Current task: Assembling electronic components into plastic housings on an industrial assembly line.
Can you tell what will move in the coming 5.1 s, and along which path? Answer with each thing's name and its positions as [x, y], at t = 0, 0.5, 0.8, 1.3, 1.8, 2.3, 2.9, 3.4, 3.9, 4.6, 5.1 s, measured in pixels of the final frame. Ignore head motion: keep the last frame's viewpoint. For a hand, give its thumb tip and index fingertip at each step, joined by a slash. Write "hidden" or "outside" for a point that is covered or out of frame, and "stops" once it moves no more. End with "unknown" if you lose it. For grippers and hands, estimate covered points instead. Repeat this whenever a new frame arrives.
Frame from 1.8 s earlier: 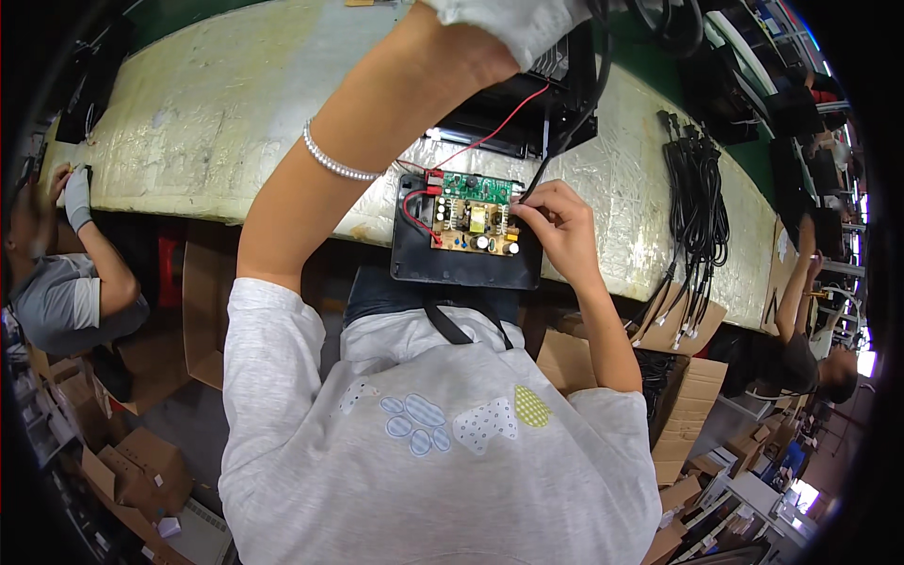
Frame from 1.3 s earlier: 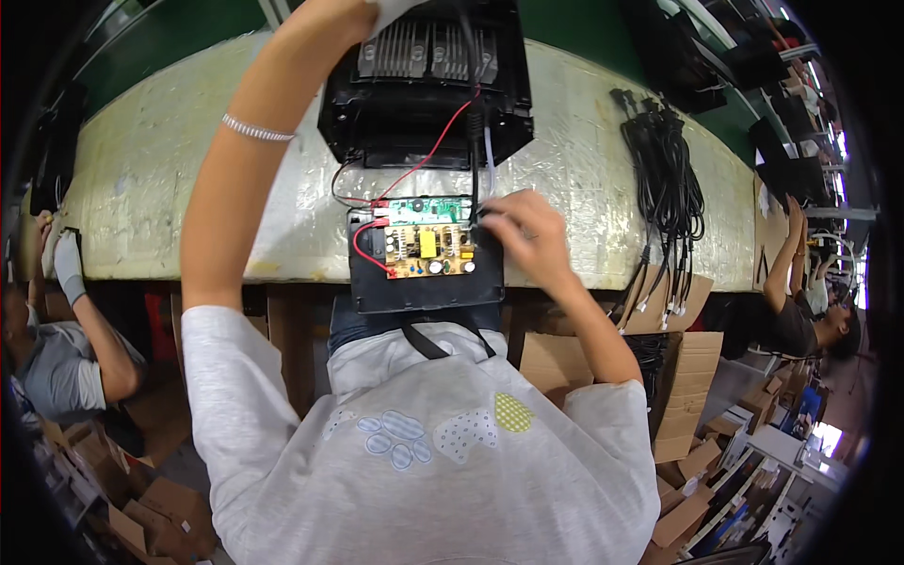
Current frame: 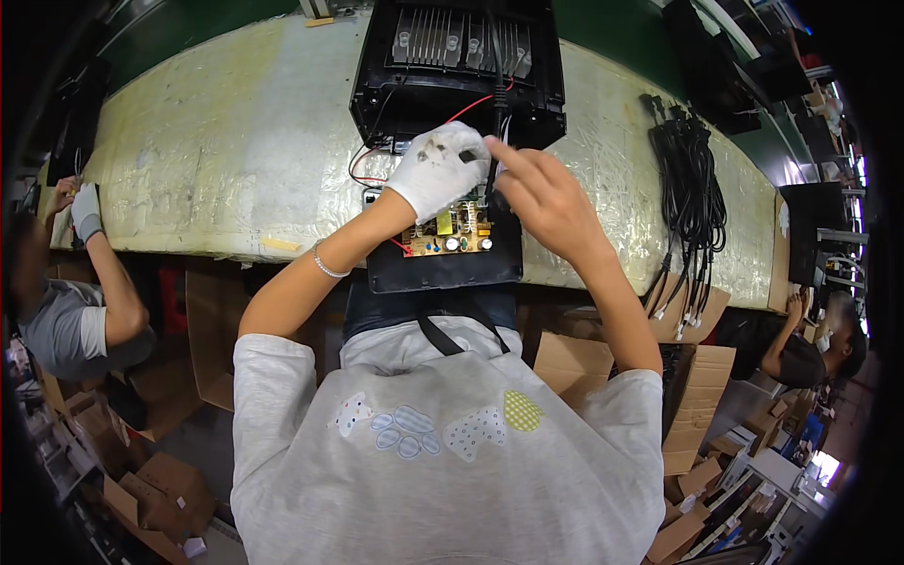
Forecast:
black ribbed cover with circuit board: [445, 240] [445, 240] [445, 240] [445, 240] [445, 240] [445, 240] [445, 240] [445, 240] [445, 240] [489, 233] [486, 223]
left hand: [481, 162]/[478, 158] [498, 174]/[509, 166] [485, 188]/[514, 172] [488, 193]/[512, 173] [488, 190]/[507, 170] [490, 187]/[518, 177] [507, 168]/[494, 144] [517, 174]/[488, 152] [407, 313]/[415, 297] [435, 226]/[418, 186] [417, 206]/[423, 177]
right hand: [515, 185]/[513, 176] [519, 179]/[523, 168] [524, 180]/[529, 171] [524, 182]/[529, 171] [526, 180]/[529, 169] [520, 185]/[523, 177] [539, 182]/[540, 183] [531, 184]/[540, 181] [431, 156]/[357, 158] [442, 161]/[459, 135] [475, 152]/[447, 123]

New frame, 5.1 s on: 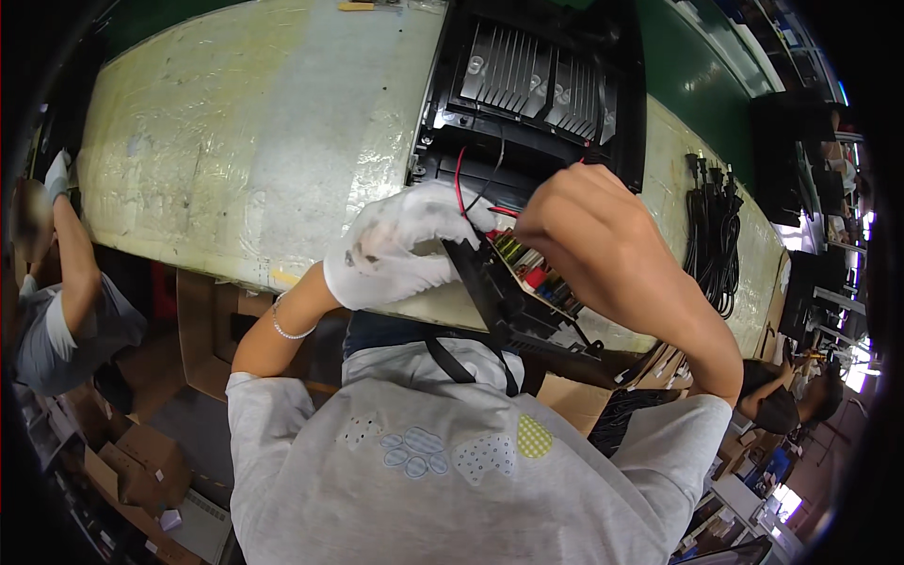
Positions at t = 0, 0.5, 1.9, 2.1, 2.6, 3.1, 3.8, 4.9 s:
black plastic housing with metal heat sinks: [534, 96] [534, 96] [534, 96] [534, 96] [534, 96] [531, 123] [580, 1] [689, 58]
black ribbed cover with circuit board: [525, 294] [535, 300] [532, 305] [532, 302] [560, 265] [565, 69] outside [719, 43]
left hand: [461, 274]/[473, 246] [462, 251]/[488, 229] [461, 246]/[474, 230] [463, 250]/[476, 231] [462, 241]/[475, 192] [513, 137]/[496, 25] outside [488, 42]/[461, 7]
right hand: [540, 238]/[523, 209] [548, 234]/[525, 224] [545, 263]/[519, 238] [544, 232]/[523, 208] [620, 322]/[670, 300] [662, 57]/[667, 44] [619, 51]/[633, 41] [501, 99]/[515, 70]

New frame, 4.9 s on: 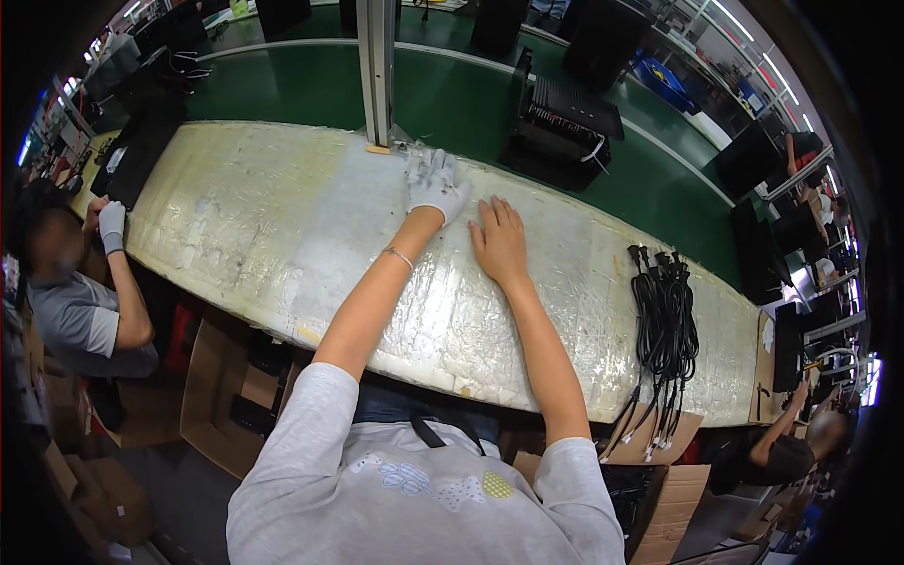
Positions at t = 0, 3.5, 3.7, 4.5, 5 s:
left hand: [466, 181]/[449, 153] [465, 184]/[452, 161] [464, 184]/[452, 161] [465, 182]/[454, 159] [382, 194]/[380, 184]

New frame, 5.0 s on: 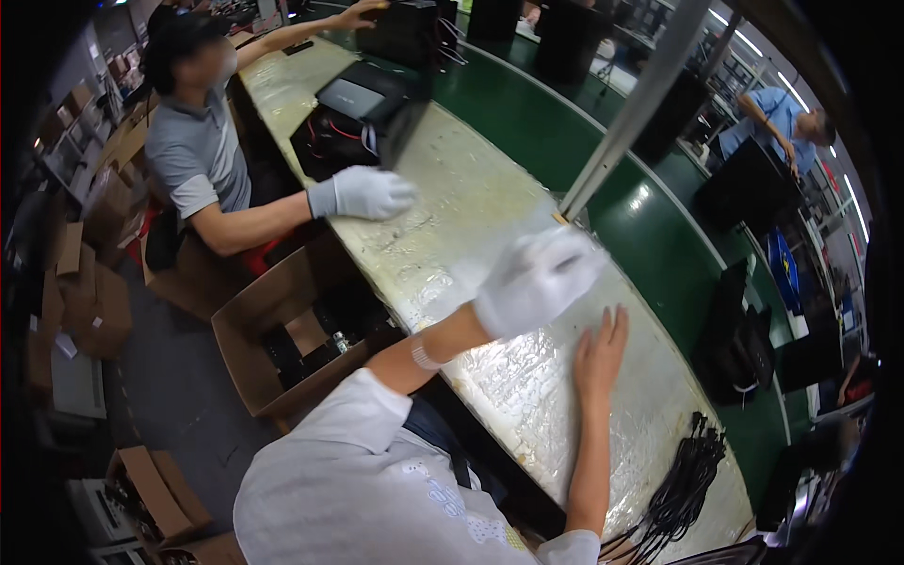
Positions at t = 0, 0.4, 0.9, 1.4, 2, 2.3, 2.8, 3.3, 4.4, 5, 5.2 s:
black plastic housing with metal heat sinks: [360, 124] [381, 178] [422, 273] [585, 357] [631, 356] stops
black ribbed cover with circuit board: [364, 93] [394, 135] [455, 268] [620, 368] [541, 456] [532, 421] [546, 437] stops
bundled black power cord: hidden hidden hidden hidden hidden hidden [724, 490] [642, 341] [666, 378] [648, 372] [648, 372]
left hand: [589, 276]/[594, 269] [372, 149]/[367, 121] [417, 229]/[406, 205] [624, 313]/[611, 286] [475, 436]/[493, 437] [471, 404]/[486, 401] [525, 449]/[552, 432] [657, 295]/[666, 305] [702, 338]/[706, 348] [626, 411]/[617, 392] [566, 444]/[570, 427]
right hand: [588, 329]/[607, 310] [416, 223]/[445, 183] [466, 359]/[487, 313] [563, 450]/[601, 415] [572, 483]/[586, 467] [611, 464]/[627, 447] [713, 505]/[714, 507] [612, 448]/[596, 430] [577, 435]/[581, 429] [648, 458]/[652, 454] [637, 419]/[643, 415]

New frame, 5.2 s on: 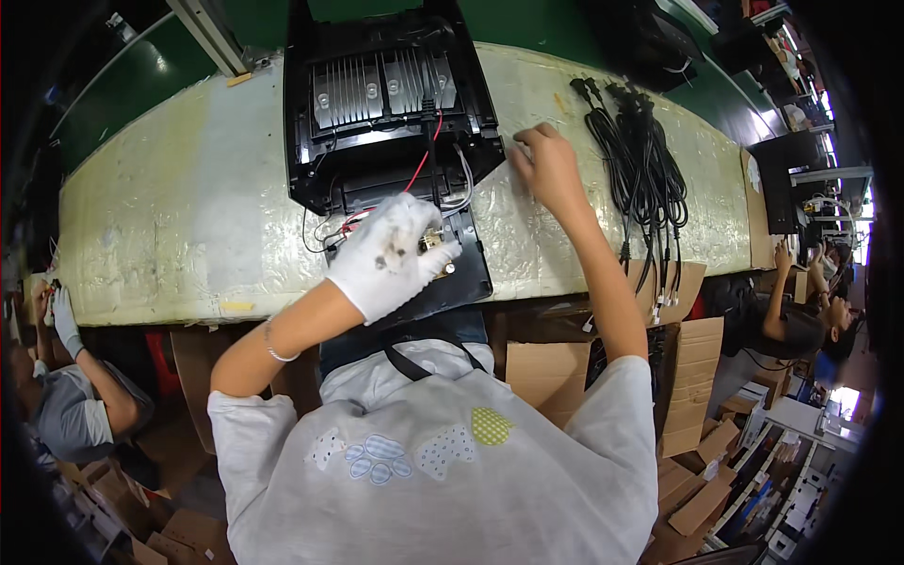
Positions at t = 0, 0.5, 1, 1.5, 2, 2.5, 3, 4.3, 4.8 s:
left hand: [445, 253]/[430, 232] [423, 241]/[424, 220] [437, 201]/[456, 194] [427, 191]/[428, 188] [416, 205]/[416, 198] [446, 215]/[471, 201] [443, 217]/[469, 197] [476, 196]/[446, 181] [403, 360]/[406, 353]
right hand: [516, 147]/[519, 138] [537, 142]/[535, 144] [480, 201]/[484, 200] [485, 210]/[487, 199] [467, 210]/[456, 205] [481, 209]/[480, 196] [478, 210]/[478, 199] [500, 190]/[496, 188] [384, 216]/[325, 234]

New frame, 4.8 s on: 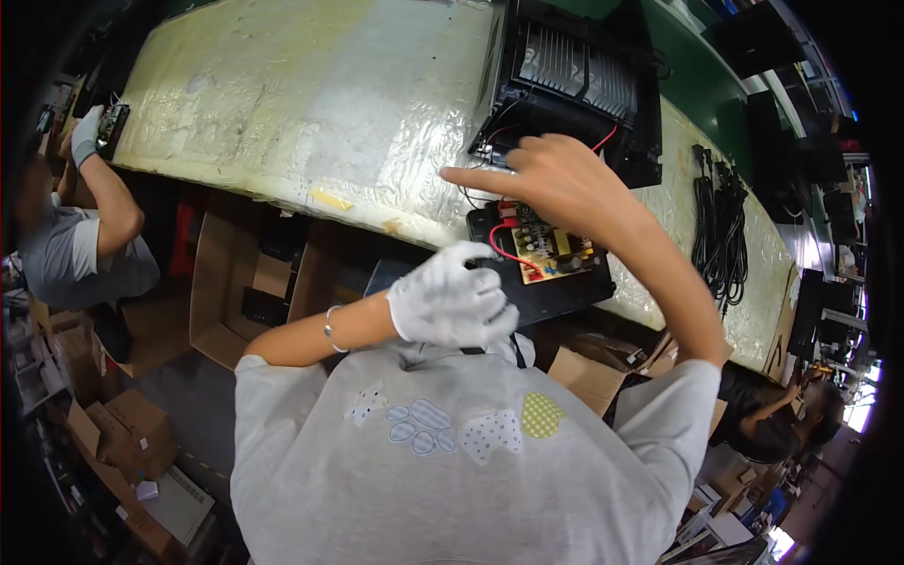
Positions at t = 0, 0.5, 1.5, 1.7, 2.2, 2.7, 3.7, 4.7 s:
black plastic housing with metal heat sinks: [572, 92] [572, 92] [572, 92] [572, 92] [572, 92] [572, 92] [572, 92] [585, 9]
black ribbed cover with circuit board: [544, 257] [556, 252] [587, 252] [585, 253] [587, 253] [583, 254] [606, 113] outside
left hand: [486, 322]/[495, 315] [517, 275]/[511, 222] [547, 224]/[550, 185] [546, 219]/[543, 183] [546, 216]/[547, 181] [534, 217]/[544, 187] [552, 87]/[522, 38] outside
right hand: [528, 181]/[467, 171] [555, 200]/[569, 178] [602, 203]/[585, 180] [590, 157]/[575, 129] [609, 211]/[590, 192] [584, 184]/[571, 166] [684, 130]/[726, 137] [617, 64]/[620, 68]

